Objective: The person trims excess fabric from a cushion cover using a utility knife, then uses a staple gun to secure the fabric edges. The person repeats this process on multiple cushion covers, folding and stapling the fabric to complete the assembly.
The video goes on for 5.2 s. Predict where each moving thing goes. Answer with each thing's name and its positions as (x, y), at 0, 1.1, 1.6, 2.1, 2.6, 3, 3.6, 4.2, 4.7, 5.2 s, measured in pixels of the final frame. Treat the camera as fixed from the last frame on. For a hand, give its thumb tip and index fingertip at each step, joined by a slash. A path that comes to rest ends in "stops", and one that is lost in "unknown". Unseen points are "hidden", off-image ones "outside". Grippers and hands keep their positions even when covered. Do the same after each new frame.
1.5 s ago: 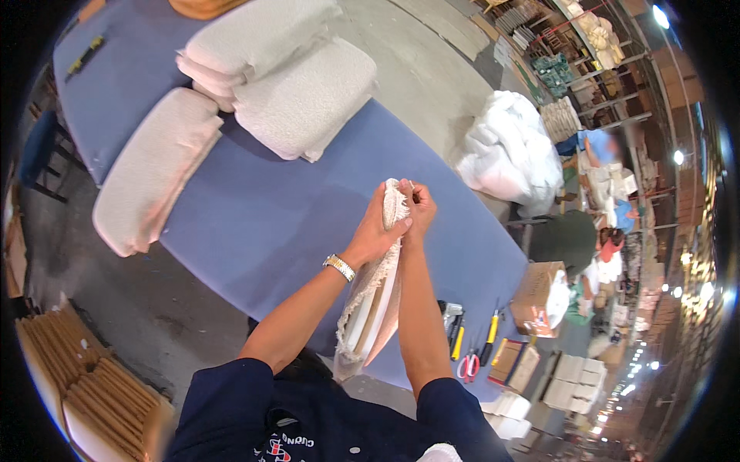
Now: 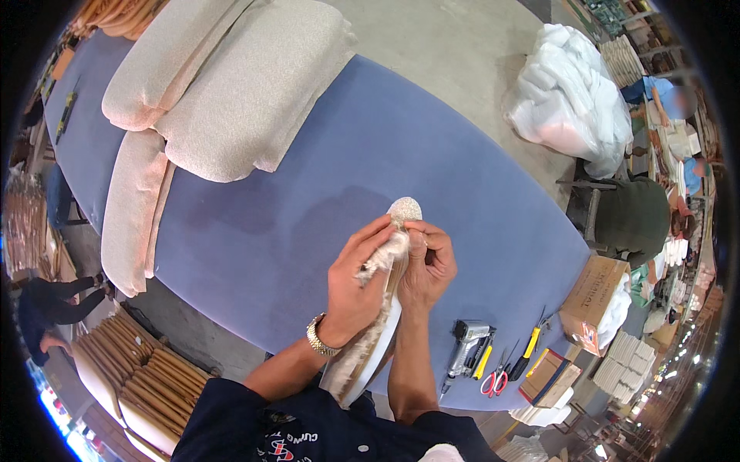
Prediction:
cushion panel with frayed beige fabric cover: (376, 312) (394, 310) (404, 308) (406, 310) (401, 309) (398, 300) (400, 295) (403, 301) (396, 314) (373, 300)
silver pneumatic staple gun: (468, 346) (468, 346) (468, 339) (483, 336) (498, 293) (492, 282) (482, 281) (487, 275) (483, 272) (452, 317)
left hand: (387, 252)/(385, 224) (435, 221)/(449, 213) (459, 259)/(469, 225) (451, 268)/(468, 215) (444, 271)/(470, 214) (445, 270)/(470, 212) (474, 212)/(468, 245) (482, 209)/(462, 244) (473, 201)/(461, 236) (442, 204)/(418, 176)
right hand: (415, 233)/(411, 242) (447, 272)/(443, 280) (463, 334)/(479, 325) (472, 339)/(501, 316) (485, 310)/(491, 260) (486, 315)/(481, 251) (478, 300)/(472, 244) (479, 294)/(477, 239) (476, 301)/(481, 239) (441, 330)/(461, 318)

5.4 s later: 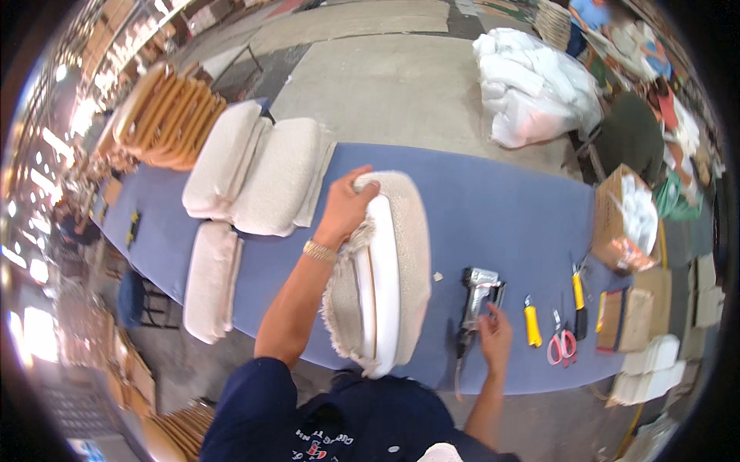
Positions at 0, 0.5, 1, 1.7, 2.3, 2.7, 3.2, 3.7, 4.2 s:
cushion panel with frayed beige fabric cover: (377, 275) (390, 279) (367, 280) (329, 351) (346, 302) (293, 332) (300, 327) (296, 349) (352, 303)
left hand: (378, 189)/(370, 173) (392, 328)/(362, 276) (358, 320)/(329, 274) (292, 414)/(276, 390) (351, 329)/(349, 312) (246, 308)/(252, 262) (262, 312)/(260, 272) (256, 306)/(303, 295) (345, 336)/(334, 304)
right hand: (480, 318)/(489, 304) (418, 181)/(392, 185) (402, 200)/(385, 204) (390, 249)/(373, 255) (309, 280)/(301, 253) (294, 291)/(276, 259) (321, 337)/(316, 316) (320, 375)/(336, 370) (366, 297)/(373, 310)

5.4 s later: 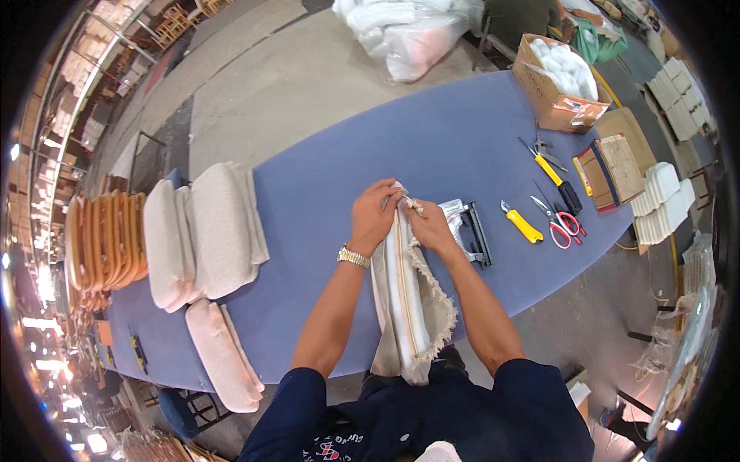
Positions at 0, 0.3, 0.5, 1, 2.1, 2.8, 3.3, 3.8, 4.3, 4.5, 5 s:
cushion panel with frayed beige fabric cover: (406, 286) (404, 280) (402, 272) (390, 263) (380, 234) (382, 234) (375, 232) (377, 236) (373, 232) (374, 235) (389, 253)
silver pneumatic staple gun: (465, 229) (465, 229) (465, 229) (465, 229) (465, 229) (450, 204) (413, 206) (417, 208) (418, 202) (413, 199) (410, 196)
left hand: (396, 195)/(395, 186) (390, 197)/(391, 200) (386, 200)/(387, 203) (367, 163)/(384, 173) (376, 203)/(379, 188) (382, 209)/(386, 183) (379, 206)/(386, 180) (386, 211)/(391, 178) (383, 209)/(389, 176) (377, 188)/(391, 176) (382, 171)/(393, 196)
right hand: (403, 204)/(401, 207) (396, 210)/(398, 211) (388, 224)/(394, 221) (381, 237)/(385, 232) (425, 224)/(431, 218) (433, 221)/(432, 188) (402, 222)/(393, 187) (411, 229)/(395, 187) (410, 218)/(388, 183) (402, 216)/(387, 182) (392, 216)/(384, 181)

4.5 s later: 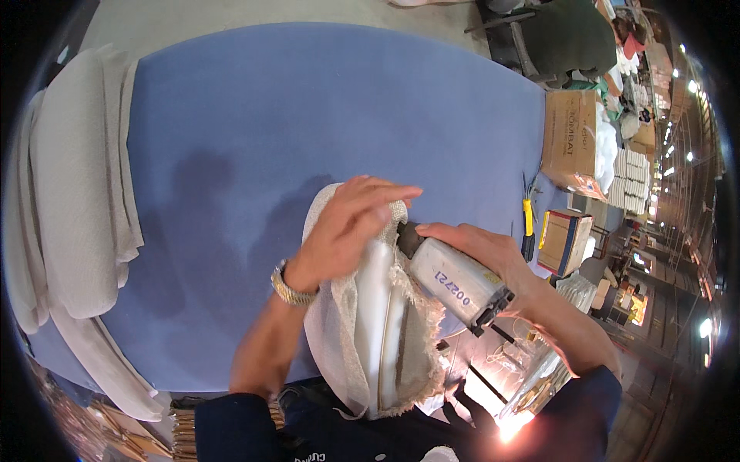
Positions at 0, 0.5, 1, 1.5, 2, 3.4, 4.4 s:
cushion panel with frayed beige fabric cover: (368, 303) (365, 307) (362, 312) (358, 319) (324, 461) (360, 427) (322, 367)
silver pneumatic staple gun: (456, 278) (456, 270) (458, 257) (432, 242) (430, 280) (436, 287) (436, 287)
left hand: (390, 213)/(414, 194) (394, 169)/(381, 201) (381, 160)/(377, 192) (360, 158)/(367, 191) (236, 447)/(302, 409) (289, 458)/(331, 400) (288, 365)/(280, 346)
right hand: (447, 319)/(425, 227) (432, 315)/(417, 218) (422, 287)/(403, 208) (426, 292)/(405, 219) (418, 323)/(437, 284) (409, 411)/(392, 403) (393, 357)/(389, 348)

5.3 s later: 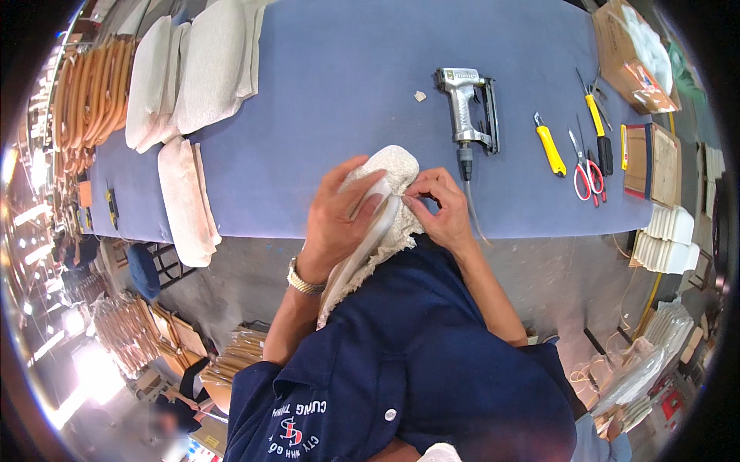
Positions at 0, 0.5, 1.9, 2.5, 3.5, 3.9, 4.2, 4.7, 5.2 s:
cushion panel with frayed beige fabric cover: (368, 231) (366, 233) (346, 226) (361, 247) stops
yellow utility knife: (549, 147) (549, 147) (432, 215) (415, 256) (396, 249) (400, 249) (401, 248) (398, 254) (395, 252)
left hand: (374, 197)/(379, 172) (391, 188)/(389, 185) (399, 230)/(406, 200) (403, 192)/(402, 186) (400, 193)/(397, 191) (402, 192)/(400, 190) (404, 189)/(402, 188) (403, 184)/(402, 183) (403, 195)/(413, 172)
right hand: (407, 200)/(409, 192) (508, 160)/(519, 145) (428, 209)/(420, 191) (404, 230)/(411, 219) (390, 225)/(397, 221) (394, 225)/(401, 221) (394, 224)/(403, 220) (390, 232)/(400, 225) (386, 230)/(394, 221)

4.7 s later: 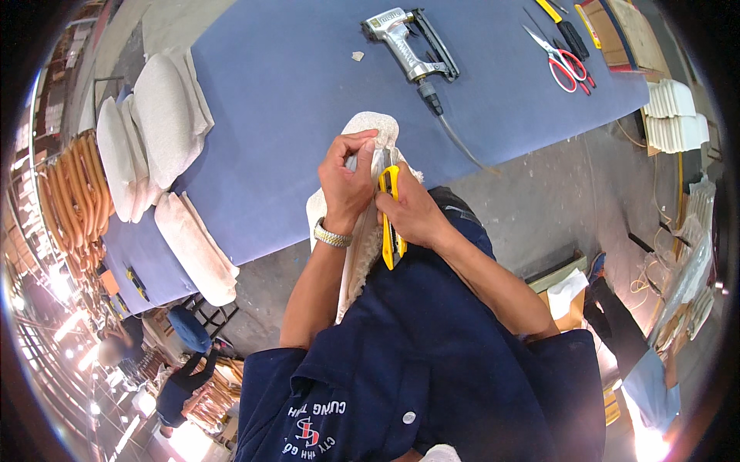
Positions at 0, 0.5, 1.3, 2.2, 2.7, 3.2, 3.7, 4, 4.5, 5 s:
cushion panel with frayed beige fabric cover: (361, 225) (354, 221) (345, 218) (349, 229) (349, 222) (352, 223) (344, 210) (331, 217) (323, 213) (323, 216)
yellow utility knife: (391, 214) (385, 211) (380, 201) (407, 182) (408, 182) (408, 167) (416, 129) (334, 111) (296, 187) (330, 176)
left hand: (368, 142)/(368, 141) (370, 152)/(369, 126) (348, 134)/(350, 125) (372, 163)/(391, 140) (367, 145)/(371, 135) (367, 144)/(369, 140) (334, 131)/(334, 129) (316, 120)/(290, 85) (315, 202)/(284, 157) (328, 192)/(323, 163)
right hand: (376, 195)/(386, 185) (371, 195)/(377, 183) (367, 185)/(374, 175) (388, 160)/(384, 159) (388, 171)/(388, 165) (381, 173)/(394, 172) (396, 130)/(399, 126) (313, 85)/(300, 75) (340, 160)/(363, 147) (357, 173)/(364, 166)

